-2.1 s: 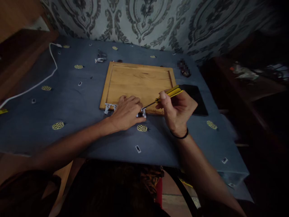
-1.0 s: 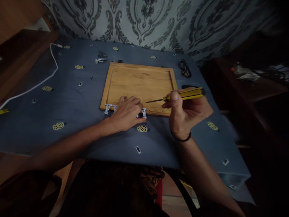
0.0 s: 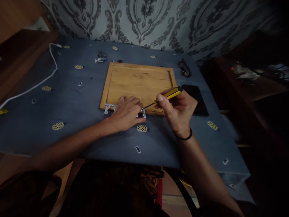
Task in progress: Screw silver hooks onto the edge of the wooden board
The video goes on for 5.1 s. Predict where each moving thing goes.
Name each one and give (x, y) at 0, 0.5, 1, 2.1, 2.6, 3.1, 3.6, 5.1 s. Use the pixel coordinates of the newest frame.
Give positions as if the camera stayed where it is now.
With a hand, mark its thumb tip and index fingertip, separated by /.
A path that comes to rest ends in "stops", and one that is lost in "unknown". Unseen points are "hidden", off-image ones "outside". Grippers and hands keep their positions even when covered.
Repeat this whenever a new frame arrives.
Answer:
yellow and black screwdriver: (165, 97) (164, 98) (174, 95) (174, 94) (169, 96) (167, 98) (182, 94) (166, 99)
right hand: (153, 96)/(157, 99) (150, 98)/(154, 103) (166, 91)/(163, 97) (165, 92)/(161, 96) (157, 94)/(156, 98) (155, 96)/(158, 103) (171, 90)/(167, 96) (151, 97)/(157, 105)

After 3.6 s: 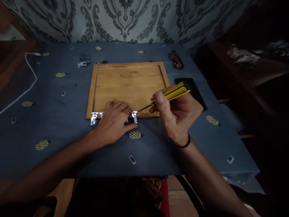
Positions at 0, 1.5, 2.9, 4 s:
yellow and black screwdriver: (167, 96) (152, 102) (154, 100) (153, 100)
right hand: (154, 93)/(152, 100) (134, 103)/(144, 109) (141, 99)/(143, 103) (139, 98)/(144, 103)

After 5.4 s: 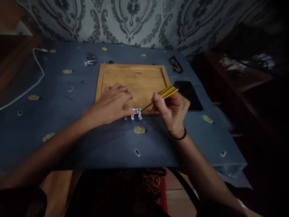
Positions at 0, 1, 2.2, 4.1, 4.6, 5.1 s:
yellow and black screwdriver: (162, 96) (163, 96) (166, 97) (169, 101) (169, 99) (166, 98)
left hand: (135, 111)/(131, 102) (138, 124)/(135, 110) (140, 121)/(137, 112) unknown
right hand: (152, 94)/(153, 100) (151, 96)/(152, 101) (155, 95)/(155, 102) (151, 104)/(150, 101) (153, 104)/(153, 97) unknown

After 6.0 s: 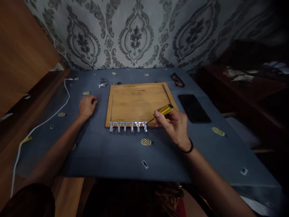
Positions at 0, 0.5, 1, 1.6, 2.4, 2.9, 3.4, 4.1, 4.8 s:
yellow and black screwdriver: (162, 113) (163, 112) (163, 112) (165, 110) stops
left hand: (96, 100)/(97, 101) (96, 100)/(97, 100) (96, 99)/(97, 100) (139, 116)/(139, 117) (149, 121)/(148, 122) (150, 123)/(148, 124) (148, 123)/(148, 125) (146, 129)/(143, 120) (147, 134)/(143, 125)
right hand: (153, 111)/(156, 118) (153, 111)/(156, 117) (153, 111)/(155, 116) (154, 109)/(157, 116) (158, 109)/(163, 118) (158, 109)/(163, 118) (159, 109)/(165, 118) (158, 109)/(163, 118) (157, 110)/(160, 117)

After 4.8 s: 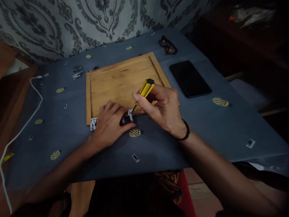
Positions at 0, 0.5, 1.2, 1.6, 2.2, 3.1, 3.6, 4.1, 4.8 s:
yellow and black screwdriver: (144, 93) (146, 92) (146, 93) (143, 96) (142, 98) (130, 95) (122, 95) (129, 97) (137, 90)
right hand: (131, 95)/(139, 103) (131, 94)/(140, 103) (132, 94)/(138, 102) (128, 99)/(137, 106) (124, 105)/(136, 108) (115, 103)/(130, 100) (109, 108)/(125, 97) (115, 110)/(132, 99) (129, 89)/(131, 87)

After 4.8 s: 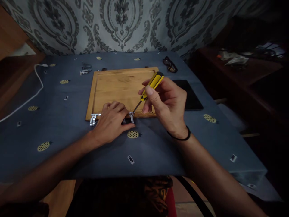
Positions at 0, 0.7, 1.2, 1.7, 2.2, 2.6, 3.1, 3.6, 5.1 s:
yellow and black screwdriver: (149, 89) (143, 93) (146, 91) (142, 95) (149, 92) (150, 91) (144, 93) (142, 88) (147, 93)
right hand: (145, 86)/(143, 87) (136, 94)/(138, 94) (138, 92)/(140, 95) (132, 101)/(136, 96) (138, 92)/(150, 95) (139, 91)/(153, 95) (133, 97)/(141, 96) (128, 90)/(146, 93) (135, 96)/(152, 101)

